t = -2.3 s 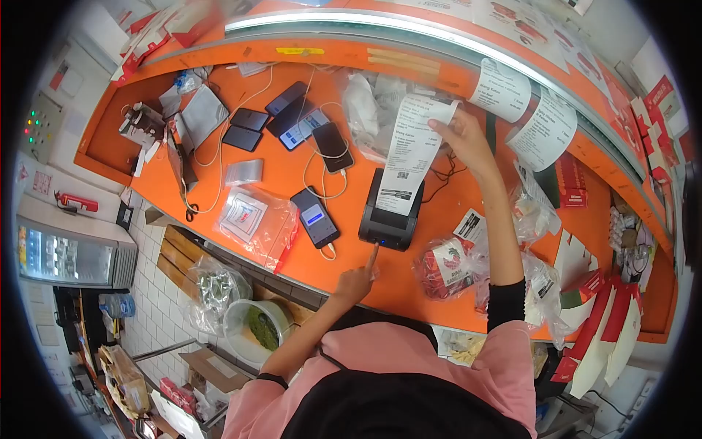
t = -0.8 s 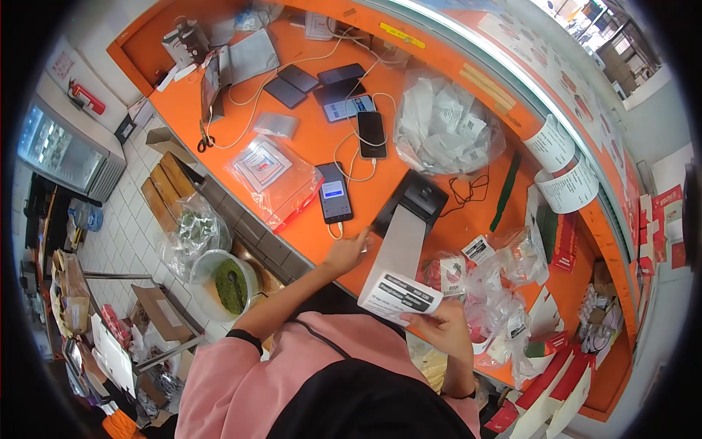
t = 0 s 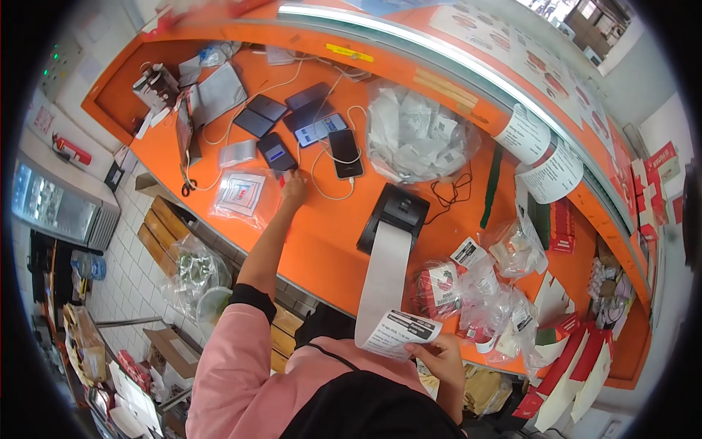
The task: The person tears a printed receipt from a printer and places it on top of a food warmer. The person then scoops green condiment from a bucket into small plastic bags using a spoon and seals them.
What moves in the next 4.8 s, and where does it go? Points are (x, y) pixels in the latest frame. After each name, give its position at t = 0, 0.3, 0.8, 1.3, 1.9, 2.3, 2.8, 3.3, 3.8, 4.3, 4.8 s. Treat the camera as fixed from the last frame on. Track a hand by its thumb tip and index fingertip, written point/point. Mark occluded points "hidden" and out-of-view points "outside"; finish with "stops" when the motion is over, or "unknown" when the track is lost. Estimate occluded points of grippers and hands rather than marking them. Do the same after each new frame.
printed receipt with QR code: (388, 261) (395, 249) (394, 245) (409, 256) (431, 375) (439, 311) (385, 310) (372, 325) (349, 313) (341, 315) (336, 308)
printed receipt with QR code: (395, 333) (413, 324) (420, 325) (439, 338) (481, 290) (500, 245) (487, 275) (413, 316) (401, 349) (390, 300) (426, 183)
black smartphone with white cable: (346, 154) (345, 153) (343, 138) stops
bundle of small zip bags: hidden hidden hidden hidden (405, 315) (381, 278) (384, 273) (369, 299) (352, 277) (324, 270) (285, 267)
left hand: (306, 181)/(296, 172) (349, 199)/(348, 187) (353, 197)/(356, 186) (370, 244)/(380, 220) (409, 346)/(435, 318) (408, 300)/(412, 265) (403, 290)/(402, 278) (391, 306)/(386, 295) (365, 278)/(361, 266) (351, 274)/(345, 267) (300, 262)/(301, 253)
right hand: (406, 349)/(403, 337) (422, 336)/(420, 324) (428, 340)/(427, 325) (448, 378)/(453, 372) (507, 272)/(519, 252) (526, 244)/(539, 225) (541, 263)/(557, 247) (403, 311)/(407, 300) (391, 329)/(396, 323) (384, 295)/(394, 279) (483, 137)/(481, 132)

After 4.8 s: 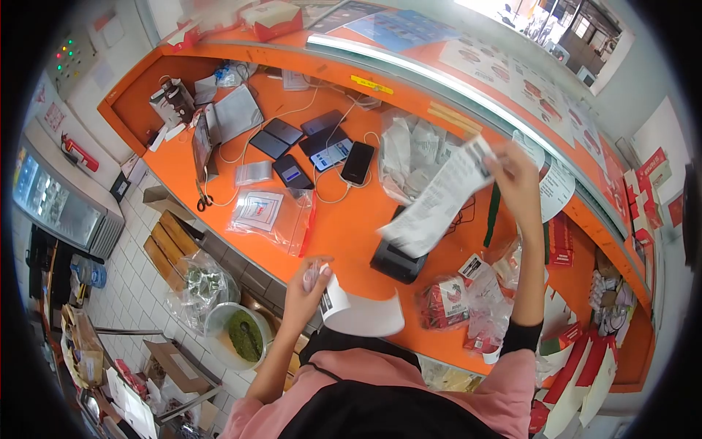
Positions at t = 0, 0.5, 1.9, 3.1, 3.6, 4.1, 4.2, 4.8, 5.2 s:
printed receipt with QR code: (360, 314) (310, 323) hidden hidden hidden hidden hidden hidden hidden
printed receipt with QR code: (441, 200) (468, 136) hidden hidden hidden hidden hidden hidden hidden
bundle of small zip bags: (313, 275) (260, 300) outside hidden hidden hidden hidden hidden hidden
left hand: (327, 271)/(328, 263) (271, 295)/(271, 297) outside unknown
right hand: (488, 159)/(486, 156) (489, 118)/(484, 109) unknown

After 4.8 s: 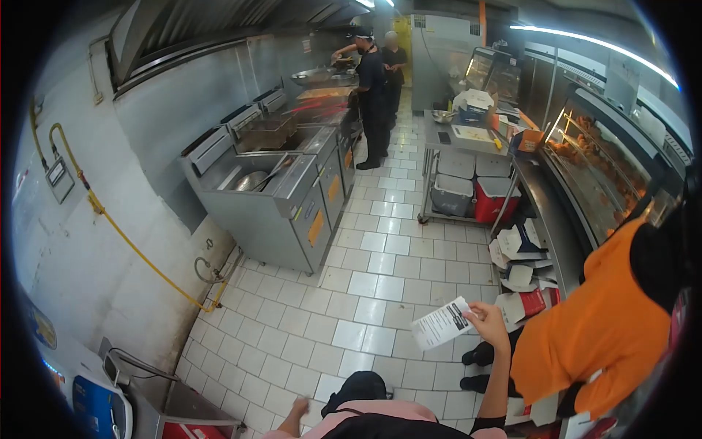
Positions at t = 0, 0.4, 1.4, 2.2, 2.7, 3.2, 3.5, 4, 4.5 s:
printed receipt with QR code: (441, 324) (542, 244) (615, 147) (626, 145) (632, 144) (625, 132) (625, 132) hidden hidden
bundle of small zip bags: hidden hidden hidden hidden hidden hidden (532, 215) (489, 259) (446, 340)
small clear zip bag: hidden hidden hidden hidden hidden hidden (525, 212) (483, 251) (425, 335)

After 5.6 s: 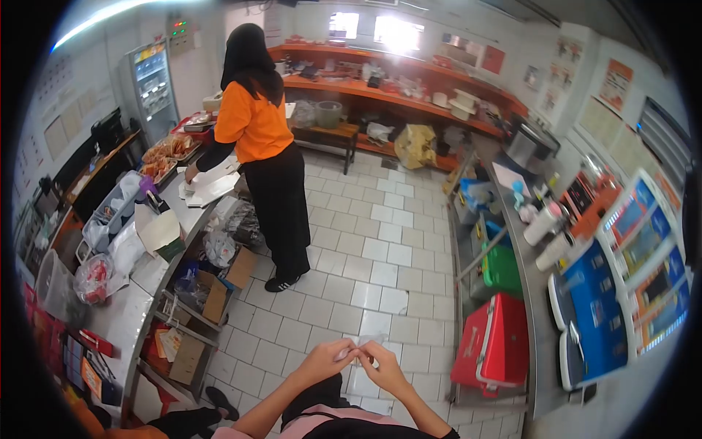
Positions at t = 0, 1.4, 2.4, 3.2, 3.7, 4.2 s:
bundle of small zip bags: (342, 354) (365, 109) (358, 85) (345, 77) (312, 84) (314, 91)
small clear zip bag: (358, 352) (376, 105) (367, 83) (347, 77) (314, 84) (315, 91)
left hand: (360, 356)/(355, 353) (364, 104)/(366, 108) (362, 84)/(361, 86) (348, 76)/(347, 75) (317, 83)/(313, 84) (315, 90)/(313, 93)
right hand: (361, 353)/(361, 353) (382, 105)/(381, 100) (372, 82)/(370, 81) (349, 77)/(348, 77) (339, 85)/(339, 86) (349, 90)/(352, 89)

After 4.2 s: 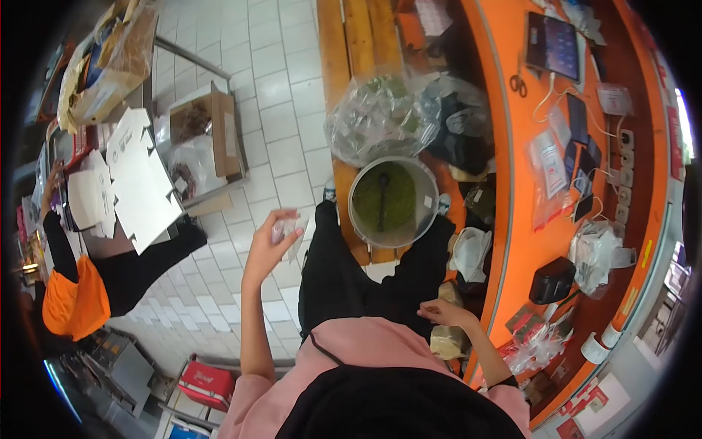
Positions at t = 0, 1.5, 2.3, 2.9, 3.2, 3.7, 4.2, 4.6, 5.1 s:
bundle of small zip bags: (279, 233) (323, 233) (374, 207) (377, 208) (375, 209) (377, 208) (365, 206) (373, 221) (383, 226)
small clear zip bag: (293, 228) (328, 217) (383, 197) (384, 200) (382, 200) (392, 202) (382, 192) (396, 210) (407, 217)
black long-handled spoon: (383, 201) (380, 205) (430, 193) (437, 192) (414, 197) (424, 211) (404, 206) (385, 193) (385, 193)
left hand: (301, 229)/(293, 215) (336, 225)/(320, 209) (390, 209)/(383, 189) (388, 210)/(385, 192) (388, 211)/(384, 194) (388, 209)/(385, 198) (378, 199)/(376, 193) (389, 215)/(387, 212) (398, 219)/(396, 215)
right hand: (418, 313)/(430, 317) (380, 206)/(380, 207) (444, 192)/(437, 194) (455, 192)/(447, 195) (423, 200)/(418, 200) (420, 221)/(420, 218) (416, 230)/(415, 217) (394, 214)/(395, 209) (403, 218)/(405, 215)

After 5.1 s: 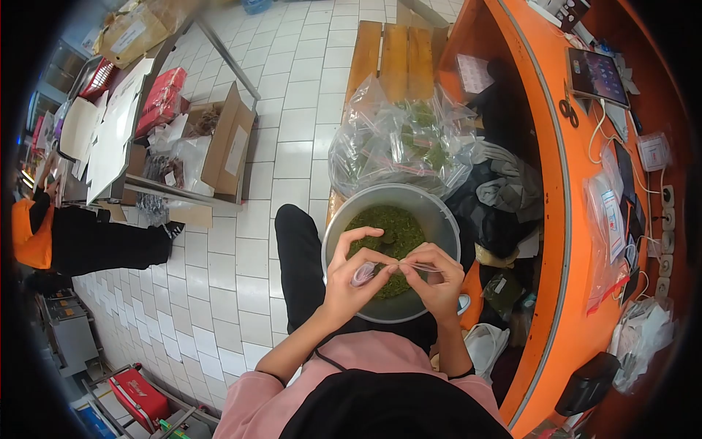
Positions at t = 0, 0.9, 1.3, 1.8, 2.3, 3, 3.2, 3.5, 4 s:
bundle of small zip bags: (363, 273) (338, 262) (352, 268) (367, 278) (383, 284) (351, 281) (330, 268) (321, 269) (338, 251)
small clear zip bag: (408, 269) (425, 173) (423, 164) hidden hidden hidden hidden hidden hidden
small clear zip bag: hidden hidden (363, 279) (394, 255) (390, 262) (367, 273) (352, 258) (343, 260) (359, 240)
black long-handled spoon: (385, 244) (385, 244) (385, 244) (385, 244) (385, 244) (381, 246) (380, 247) (379, 247) (380, 274)
left hand: (391, 267)/(389, 259) (342, 246)/(354, 231) (371, 258)/(366, 253) (392, 275)/(385, 266) (393, 283)/(385, 279) (372, 290)/(373, 250) (359, 281)/(352, 238) (353, 281)/(340, 241) (370, 262)/(357, 220)
right hand: (401, 269)/(405, 262) (441, 216)/(445, 201) (384, 266)/(383, 261) (395, 274)/(398, 272) (401, 279)/(408, 278) (380, 277)/(380, 258) (372, 264)/(372, 246) (367, 277)/(361, 269) (390, 267)/(387, 268)

